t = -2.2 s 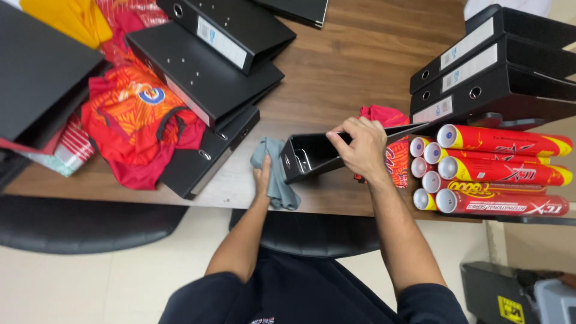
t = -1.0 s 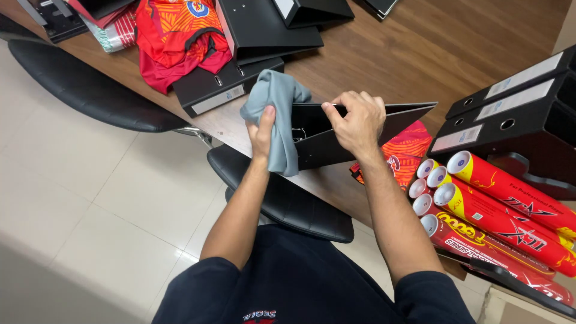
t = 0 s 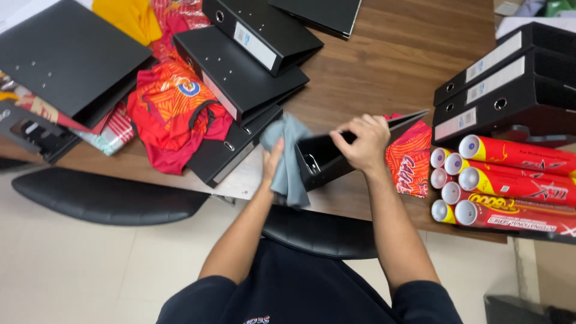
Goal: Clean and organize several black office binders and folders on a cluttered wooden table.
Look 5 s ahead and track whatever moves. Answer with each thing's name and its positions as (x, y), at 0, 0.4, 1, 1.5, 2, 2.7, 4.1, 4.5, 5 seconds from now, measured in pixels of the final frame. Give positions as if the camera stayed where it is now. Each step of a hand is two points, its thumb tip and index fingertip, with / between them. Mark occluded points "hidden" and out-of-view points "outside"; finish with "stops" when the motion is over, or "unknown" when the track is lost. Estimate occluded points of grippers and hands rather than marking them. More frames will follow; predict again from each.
black lever arch binder: (340, 155) (359, 182) (360, 169) (345, 141) (354, 163) (362, 180) (375, 173) (374, 177) (370, 178)
grey-blue cleaning cloth: (287, 157) (300, 189) (302, 178) (306, 156) (359, 177) (406, 151) (338, 182) (346, 155) (352, 180)
left hand: (278, 140)/(279, 128) (303, 173)/(307, 172) (306, 167)/(310, 159) (312, 149)/(317, 127) (381, 193)/(386, 162) (436, 150)/(429, 121) (361, 183)/(349, 157) (370, 143)/(356, 125) (367, 205)/(377, 169)
right hand: (331, 133)/(340, 133) (376, 172)/(372, 170) (370, 162)/(379, 154) (361, 145)/(389, 126) (401, 175)/(392, 167) (409, 193)/(409, 168) (410, 181)/(409, 156) (406, 187)/(412, 162) (404, 195)/(412, 171)

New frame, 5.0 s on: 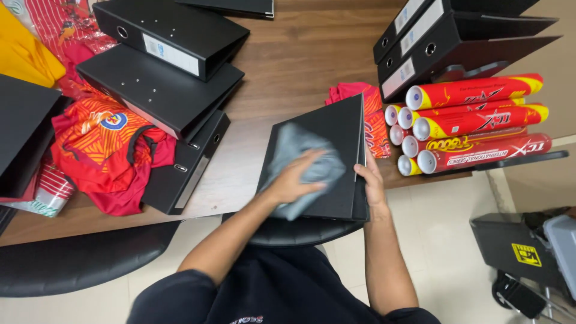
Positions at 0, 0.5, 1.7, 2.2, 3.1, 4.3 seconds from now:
black lever arch binder: (320, 160) (303, 166) (298, 154) (323, 147) (313, 145) (381, 231)
grey-blue cleaning cloth: (302, 169) (245, 169) (232, 181) (225, 181) (231, 181) (231, 181)
left hand: (323, 189)/(323, 151) (266, 160)/(256, 143) (253, 172)/(236, 154) (244, 164)/(242, 160) (304, 203)/(284, 179) (336, 238)/(329, 182)
right hand: (354, 168)/(356, 140) (337, 172)/(346, 144) (322, 153)/(329, 115) (359, 170)/(382, 134) (325, 157)/(330, 139) (463, 257)/(457, 248)

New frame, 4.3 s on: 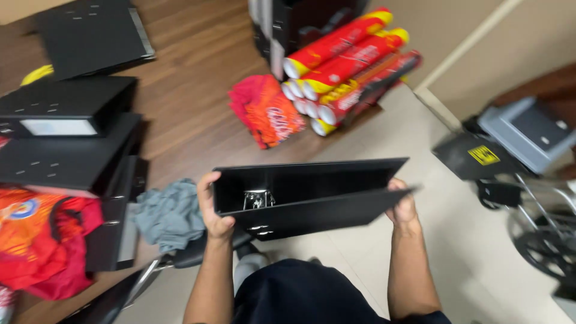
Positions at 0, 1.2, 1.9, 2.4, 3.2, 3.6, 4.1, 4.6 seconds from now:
black lever arch binder: (301, 198) (549, 106) (556, 3) outside outside outside outside outside
left hand: (232, 219)/(216, 174) (498, 185)/(494, 142) (501, 72)/(502, 47) (490, 0)/outside outside outside outside outside
right hand: (398, 190)/(389, 184) (498, 174)/(488, 172) (512, 82)/(503, 83) (496, 10)/(490, 9) outside outside outside outside

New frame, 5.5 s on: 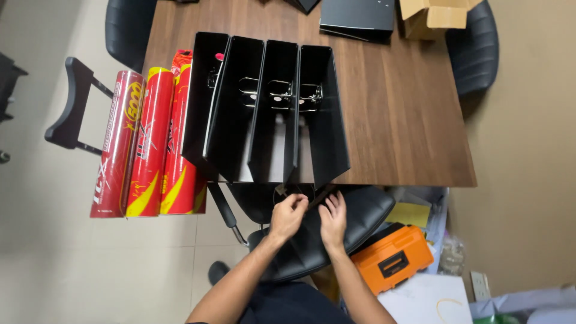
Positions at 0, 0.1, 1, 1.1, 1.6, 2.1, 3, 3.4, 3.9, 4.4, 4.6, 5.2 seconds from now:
black lever arch binder: hidden hidden hidden hidden (313, 6) (313, 6) (313, 6) (313, 6) (313, 6) (313, 6) (309, 12) outside
left hand: (304, 199)/(303, 197) (293, 205)/(294, 202) (17, 216)/(23, 209) (11, 202)/(18, 195) (17, 122)/(25, 119) (38, 53)/(47, 54) outside outside outside outside outside outside
right hand: (320, 206)/(334, 190) (314, 218)/(324, 205) (41, 230)/(39, 223) (37, 218)/(34, 209) (48, 151)/(50, 140) (68, 81)/(72, 76) outside outside outside outside outside/(273, 14) outside

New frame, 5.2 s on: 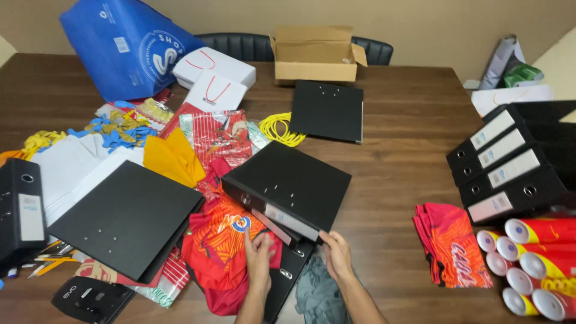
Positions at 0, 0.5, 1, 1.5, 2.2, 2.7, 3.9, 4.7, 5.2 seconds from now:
grey-blue cleaning cloth: (320, 293) (320, 293) (320, 293) (320, 293) (353, 292) (421, 297) (431, 286) (471, 288) (368, 259)
black lever arch binder: (288, 187) (291, 208) (385, 253) (433, 234) (401, 256) (384, 259) (425, 243) (421, 249) (416, 250)
left hand: (266, 236)/(249, 228) (270, 256)/(257, 242) (404, 312)/(399, 300) (378, 304)/(361, 275) (354, 305)/(346, 287) outside/(435, 283) (465, 313)/(437, 275) outside/(491, 284) (395, 253)/(371, 235)
right hand: (324, 236)/(327, 241) (349, 295)/(350, 292) (476, 231)/(429, 222) (495, 261)/(482, 239) (440, 292)/(444, 266) (456, 305)/(445, 280) (513, 274)/(498, 255) (528, 287)/(491, 267) (508, 281)/(489, 263)

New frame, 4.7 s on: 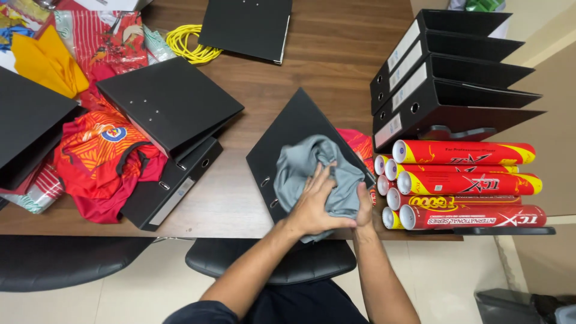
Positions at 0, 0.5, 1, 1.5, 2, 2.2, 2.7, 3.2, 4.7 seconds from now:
grey-blue cleaning cloth: (317, 183) (251, 164) (293, 179) (242, 161) (236, 123) (242, 122) (258, 168) (265, 174) (182, 179)
black lever arch binder: (306, 160) (304, 162) (290, 151) (277, 167) (265, 177) (272, 178) (274, 165) (299, 161) (266, 144)
left hand: (347, 224)/(335, 180) (273, 158)/(262, 145) (314, 201)/(314, 168) (249, 151)/(239, 139) (269, 135)/(260, 106) (268, 120)/(266, 104) (285, 188)/(290, 158) (291, 188)/(270, 163) (187, 178)/(185, 158)
right hand: (362, 182)/(343, 168) (353, 180)/(347, 167) (341, 179)/(332, 171) (325, 186)/(325, 171) (305, 195)/(303, 193) (314, 198)/(312, 191) (324, 191)/(317, 178) (349, 187)/(340, 173) (336, 171)/(345, 157)

